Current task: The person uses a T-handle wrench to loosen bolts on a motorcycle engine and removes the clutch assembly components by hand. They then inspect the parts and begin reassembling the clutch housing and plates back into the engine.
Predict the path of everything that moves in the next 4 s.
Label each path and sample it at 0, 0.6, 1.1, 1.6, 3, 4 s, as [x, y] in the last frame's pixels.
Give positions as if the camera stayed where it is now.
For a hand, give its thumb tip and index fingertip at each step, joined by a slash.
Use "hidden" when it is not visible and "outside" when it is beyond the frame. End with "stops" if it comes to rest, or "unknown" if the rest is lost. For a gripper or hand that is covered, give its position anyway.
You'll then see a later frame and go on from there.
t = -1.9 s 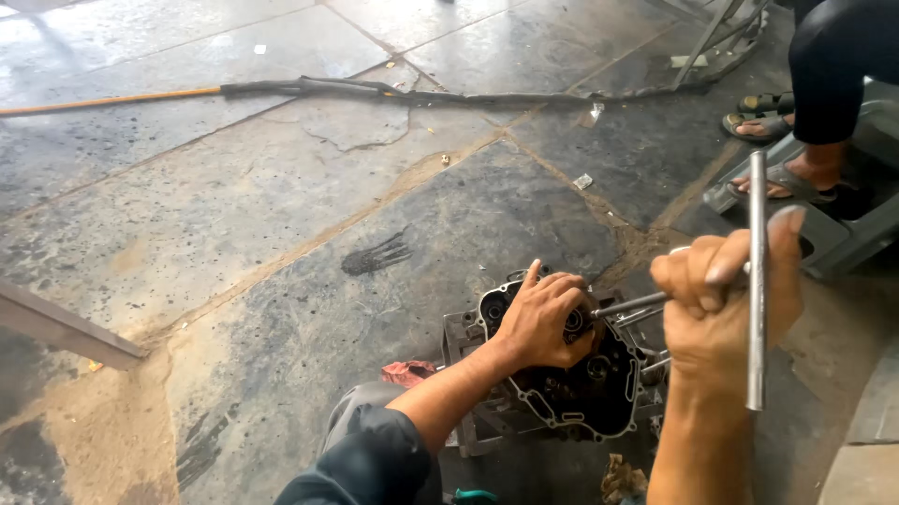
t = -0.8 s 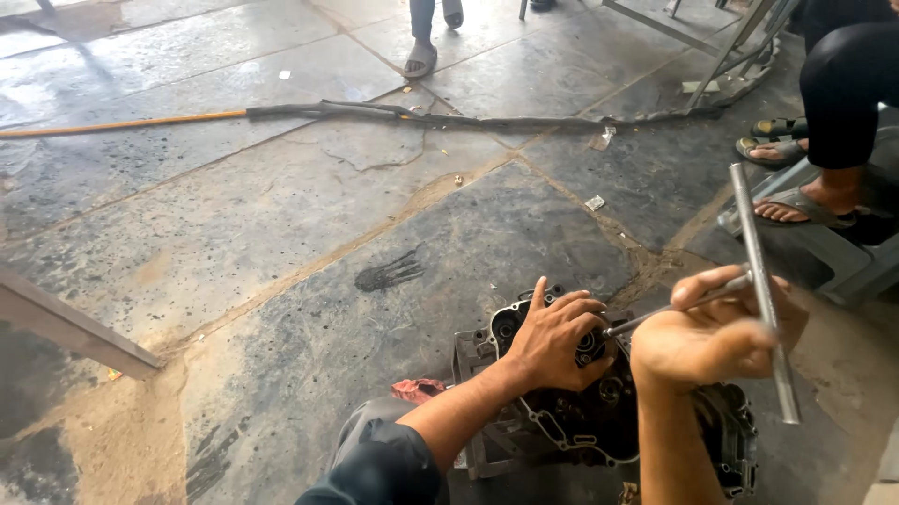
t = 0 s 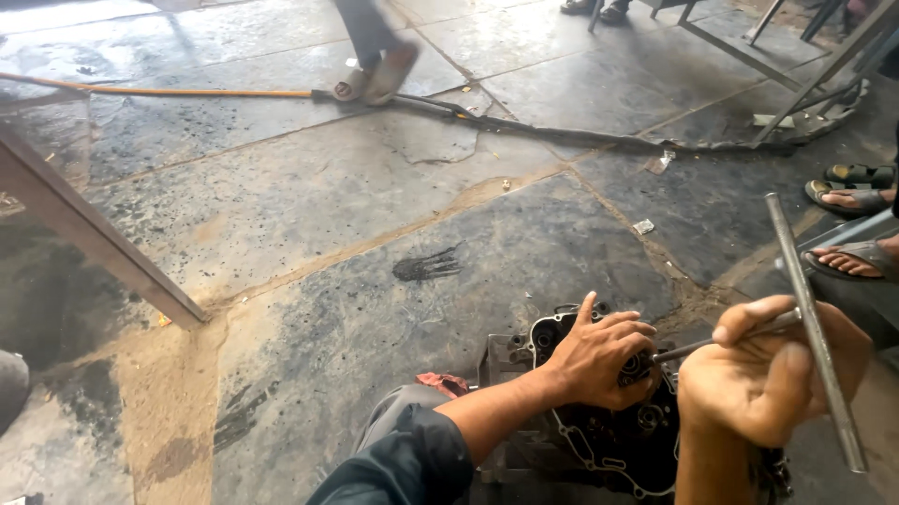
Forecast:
steel T-handle wrench: [787, 323] [822, 326] [823, 352] [809, 346] [820, 337] [778, 363]
left hand: [647, 384]/[645, 347] [650, 383]/[648, 350] [647, 392]/[648, 355] [648, 393]/[649, 357] [656, 403]/[658, 355] [700, 376]/[701, 351]
right hand: [814, 345]/[794, 301] [873, 377]/[854, 318] [892, 308]/[803, 369] [890, 360]/[791, 382] [847, 322]/[786, 352] [832, 329]/[757, 377]

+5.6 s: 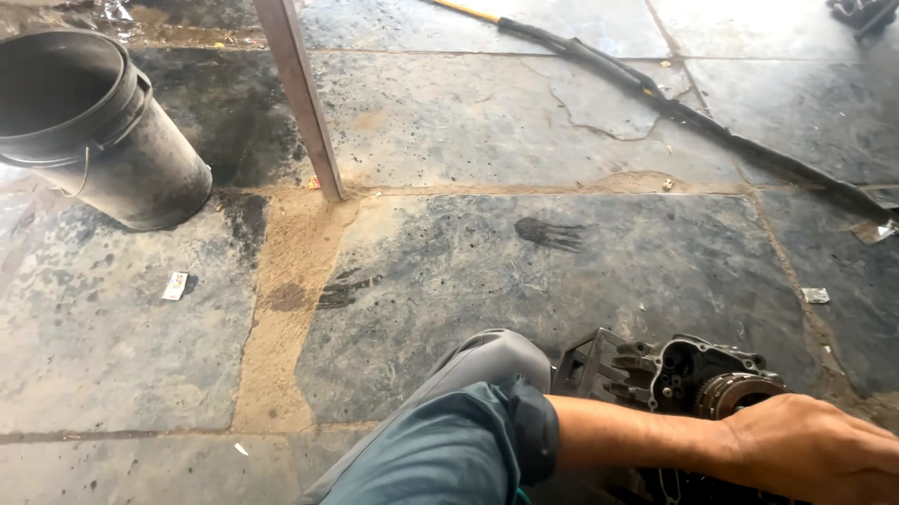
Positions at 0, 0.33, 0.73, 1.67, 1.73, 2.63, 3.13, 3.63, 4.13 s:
left hand: [886, 492]/outside [894, 496]/outside outside outside outside outside outside outside outside

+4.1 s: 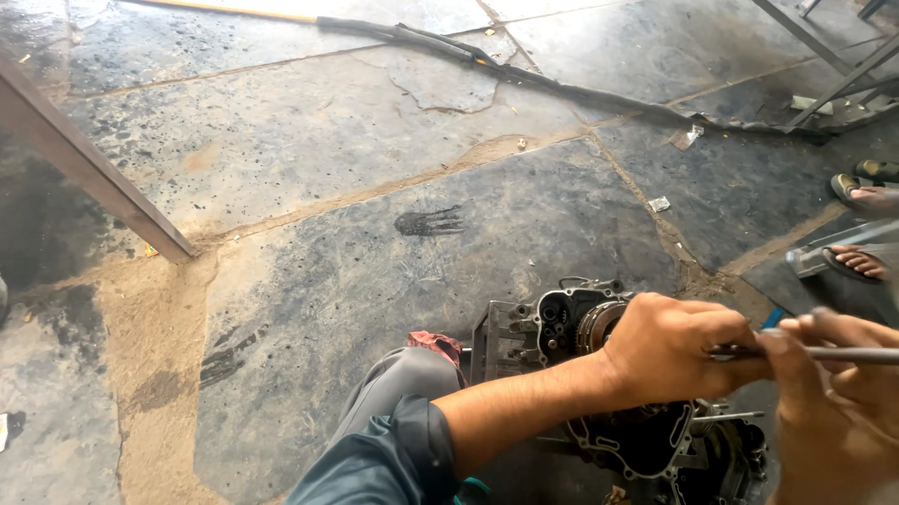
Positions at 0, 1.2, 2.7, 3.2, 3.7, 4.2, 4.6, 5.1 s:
steel T-handle wrench: [829, 353] [851, 364] [857, 425] [823, 389] [721, 351] [776, 358] [808, 359] [791, 350]
left hand: [770, 371]/[741, 348] [732, 365]/[748, 343] [702, 399]/[704, 380] [716, 386]/[725, 366] [697, 369]/[741, 347] [695, 370]/[706, 351] [700, 364]/[727, 343] [653, 344]/[724, 334]
right hand: [803, 350]/[824, 340] [794, 350]/[816, 334] outside/[838, 425] [881, 359]/[820, 380] [701, 361]/[737, 366] [745, 346]/[776, 343] [781, 359]/[800, 331] [755, 344]/[784, 333]

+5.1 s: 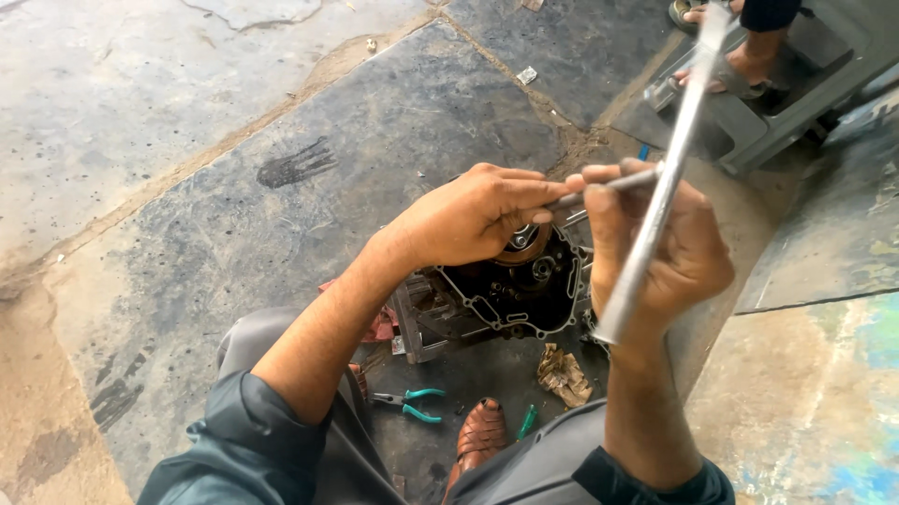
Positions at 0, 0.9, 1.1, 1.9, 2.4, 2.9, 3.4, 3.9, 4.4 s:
steel T-handle wrench: [635, 180] [618, 190] [602, 166] [624, 208] [641, 185] [635, 191] [627, 178] [626, 190] [639, 201]
left hand: [523, 217]/[580, 184] [536, 220]/[570, 193] [534, 205]/[566, 187] [549, 231]/[564, 214] [554, 221]/[555, 207] [555, 217]/[560, 198] [554, 218]/[550, 202] stops
right hand: [601, 185]/[624, 165] [695, 181]/[654, 153] [691, 163]/[679, 143] [676, 142]/[622, 218] [690, 157]/[616, 208] [680, 132]/[599, 189] [665, 143]/[606, 177] [700, 144]/[614, 189] [675, 151]/[611, 209]

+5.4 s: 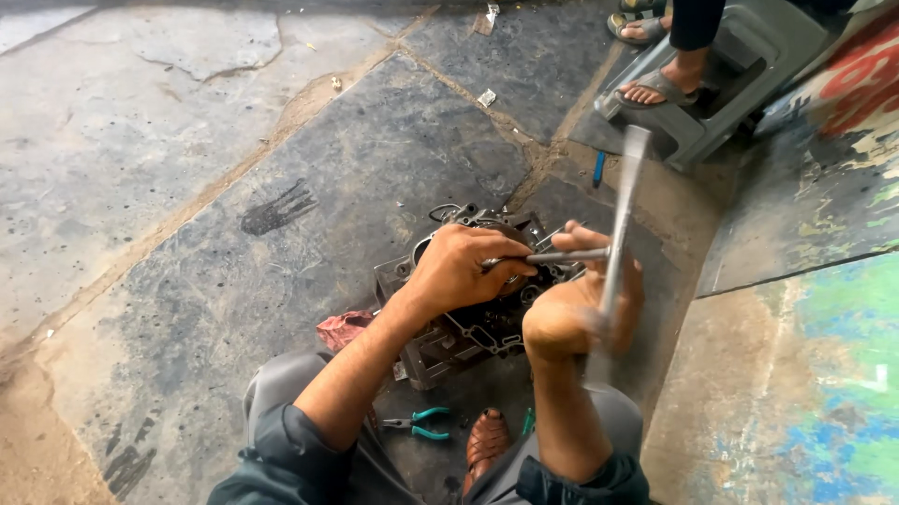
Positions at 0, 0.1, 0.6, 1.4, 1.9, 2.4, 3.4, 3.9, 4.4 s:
steel T-handle wrench: [587, 255] [582, 256] [564, 242] [577, 226] [583, 208] [583, 208] [569, 216] [592, 194] [607, 199]
left hand: [528, 271]/[528, 256] [531, 273]/[525, 255] [526, 263]/[523, 247] [522, 259]/[529, 243] [530, 239]/[534, 214] [531, 237]/[533, 219] [536, 227]/[528, 210] [541, 214]/[523, 207] [539, 235]/[551, 202]
right hand: [599, 313]/[618, 240] [676, 290]/[611, 240] [590, 224]/[559, 216] [547, 237]/[560, 209] [545, 216]/[553, 196] [591, 221]/[598, 186] [539, 216]/[560, 214] [545, 211]/[566, 183] [541, 215]/[559, 186]

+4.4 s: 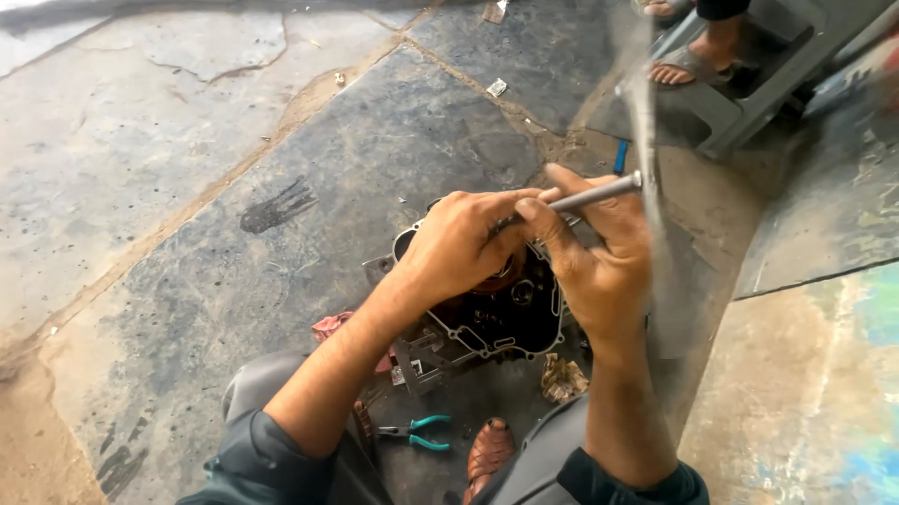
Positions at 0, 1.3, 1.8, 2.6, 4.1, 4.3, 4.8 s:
steel T-handle wrench: [607, 191] [592, 216] [582, 227] [600, 226] [536, 175] [552, 195] [570, 185]
left hand: [531, 233]/[545, 195] [547, 267]/[525, 230] [534, 261]/[508, 244] [513, 255]/[523, 228] [520, 241]/[499, 216] [508, 246]/[499, 224] [516, 234]/[509, 219]
right hand: [530, 210]/[550, 175] [540, 242]/[556, 204] [536, 243]/[556, 224] [547, 221]/[546, 208] [518, 212]/[527, 184] [516, 215]/[527, 177] [534, 215]/[542, 164]

